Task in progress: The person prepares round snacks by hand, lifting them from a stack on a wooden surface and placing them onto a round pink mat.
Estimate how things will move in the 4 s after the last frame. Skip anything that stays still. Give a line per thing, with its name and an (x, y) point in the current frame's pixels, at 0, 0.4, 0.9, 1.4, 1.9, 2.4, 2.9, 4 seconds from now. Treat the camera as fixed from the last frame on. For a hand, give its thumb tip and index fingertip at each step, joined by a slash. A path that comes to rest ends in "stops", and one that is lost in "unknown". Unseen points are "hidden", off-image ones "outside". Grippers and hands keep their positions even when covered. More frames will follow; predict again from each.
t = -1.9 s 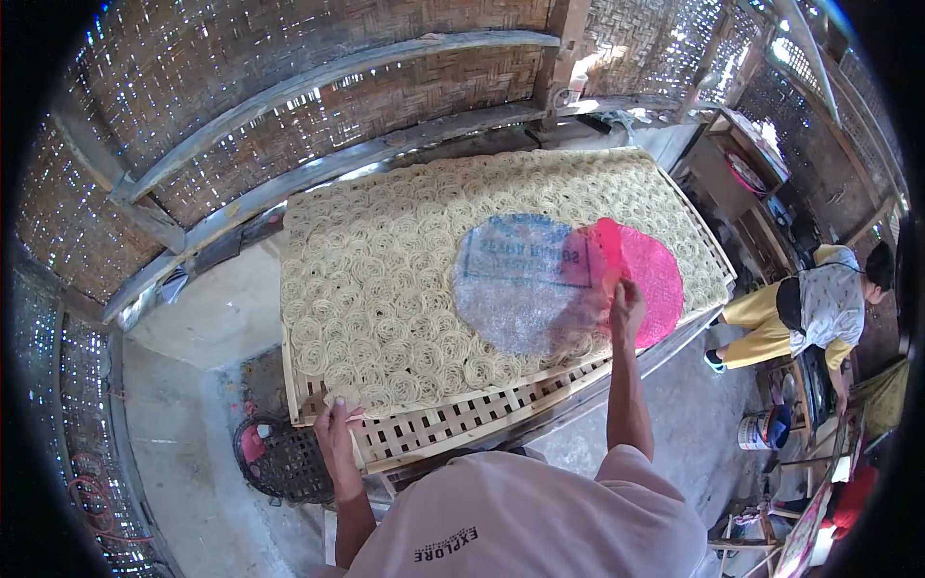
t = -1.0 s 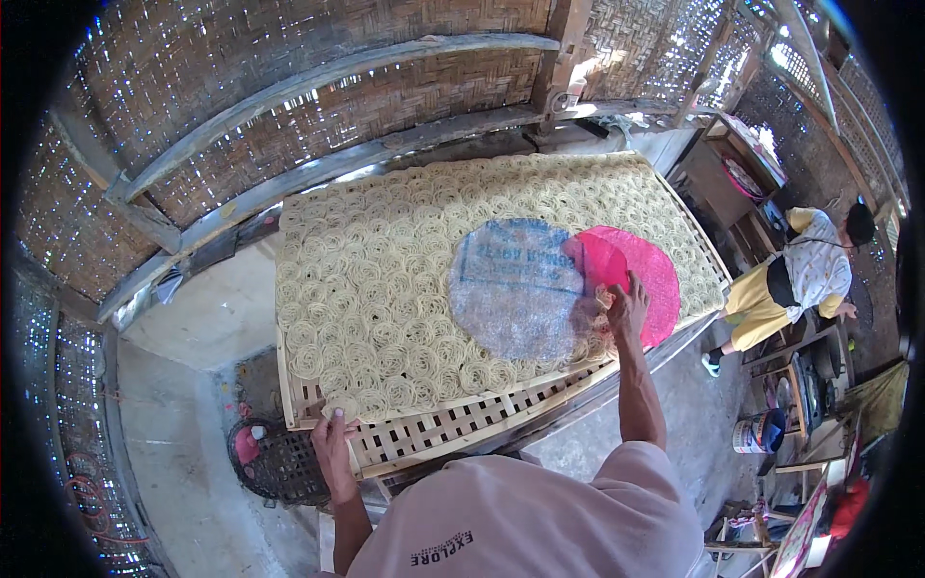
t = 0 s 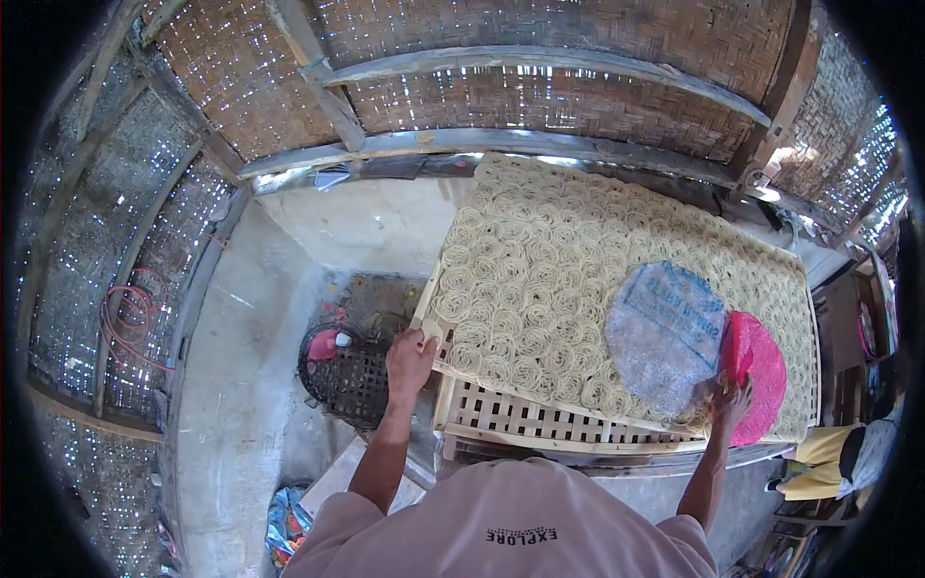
round pink mat: (756, 376) (741, 377) (741, 377) (741, 377) (741, 377) (744, 380) (679, 339) (713, 485)
round blue-grey printed mat: (665, 337) (665, 337) (665, 337) (665, 337) (665, 337) (665, 337) (732, 352) (695, 409)
round coiled snack: (431, 334) (450, 327) (447, 329) (447, 329) (447, 329) (447, 329) (447, 329) hidden
round coiled snack: (718, 387) (731, 373) (505, 376) (498, 372) (488, 369) (488, 369) (488, 369) hidden
left hand: (433, 344)/(422, 346) (438, 335)/(433, 324) (487, 375)/(489, 369) (440, 345)/(437, 341) (422, 359)/(418, 353) (427, 375)/(422, 367) (443, 381)/(440, 371) (554, 476)/(566, 470)
right hand: (720, 386)/(734, 380) (739, 373)/(743, 372) (518, 374)/(511, 378) (518, 373)/(515, 364) (600, 368)/(608, 355) (697, 389)/(707, 382) (617, 367)/(629, 352) (706, 499)/(714, 486)

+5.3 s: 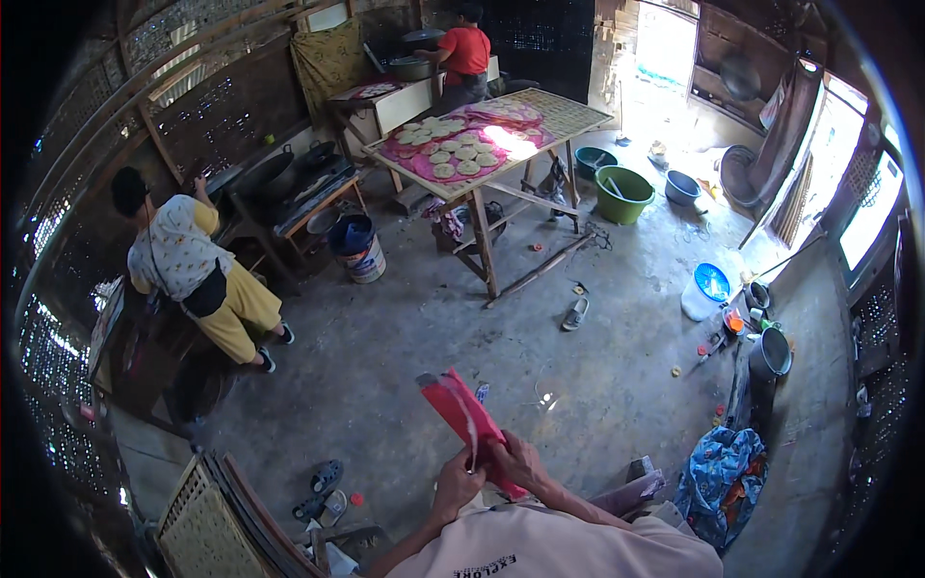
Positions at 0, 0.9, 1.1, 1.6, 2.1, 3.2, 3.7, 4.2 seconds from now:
round pink mat: (470, 426) (610, 280) (619, 241) (610, 165) (582, 105) hidden hidden hidden
round coiled snack: hidden hidden hidden hidden hidden (527, 221) (610, 382) (601, 467)
round coiled snack: hidden hidden hidden hidden hidden hidden (535, 328) (516, 478)
left hand: (485, 461)/(481, 448) (557, 281)/(554, 268) (539, 207)/(532, 198) (525, 164)/(521, 155) (526, 174)/(521, 169) (532, 210)/(518, 214) (610, 364)/(610, 387) (608, 466)/(612, 484)
right hand: (491, 444)/(493, 439) (622, 302)/(619, 306) (630, 263)/(630, 272) (622, 186)/(622, 196) (593, 113)/(595, 118) (525, 156)/(514, 157) (540, 312)/(537, 317) (522, 458)/(522, 473)

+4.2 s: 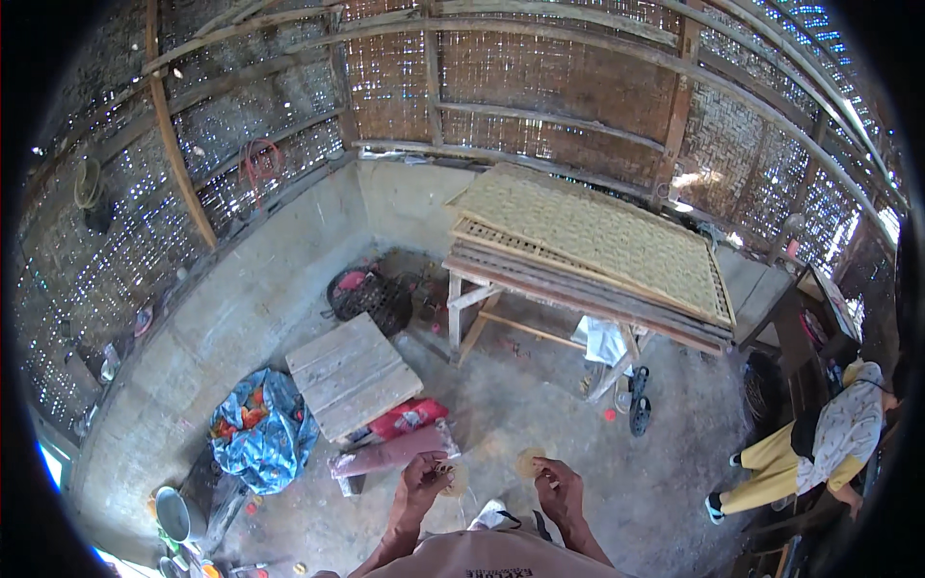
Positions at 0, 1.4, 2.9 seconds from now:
round coiled snack: (452, 478) (437, 259) (454, 237)
round coiled snack: (530, 462) (470, 211) (465, 227)
left hand: (450, 477)/(442, 460) (438, 255)/(429, 247) (441, 224)/(444, 235)
right hand: (539, 476)/(536, 463) (472, 206)/(471, 201) (506, 251)/(507, 252)

